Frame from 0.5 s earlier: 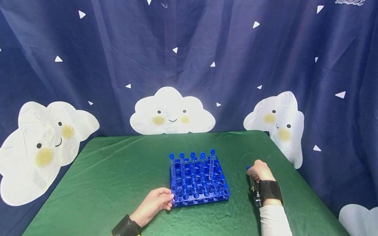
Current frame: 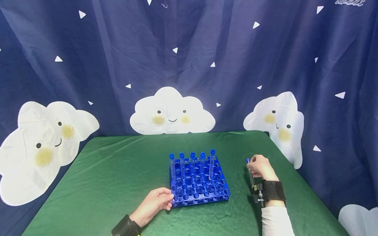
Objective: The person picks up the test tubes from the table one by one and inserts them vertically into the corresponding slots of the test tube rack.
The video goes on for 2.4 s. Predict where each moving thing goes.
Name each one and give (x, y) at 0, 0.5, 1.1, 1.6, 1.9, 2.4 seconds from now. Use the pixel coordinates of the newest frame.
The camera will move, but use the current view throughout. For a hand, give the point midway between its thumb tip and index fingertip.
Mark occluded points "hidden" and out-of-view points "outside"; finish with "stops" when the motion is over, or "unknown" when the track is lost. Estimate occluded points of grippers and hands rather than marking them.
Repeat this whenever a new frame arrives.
clear test tube with blue cap: (250, 173) (249, 165) (240, 157) (228, 158) (224, 161) hidden
right hand: (251, 168) (250, 155) (245, 148) (233, 149) (229, 152) unknown

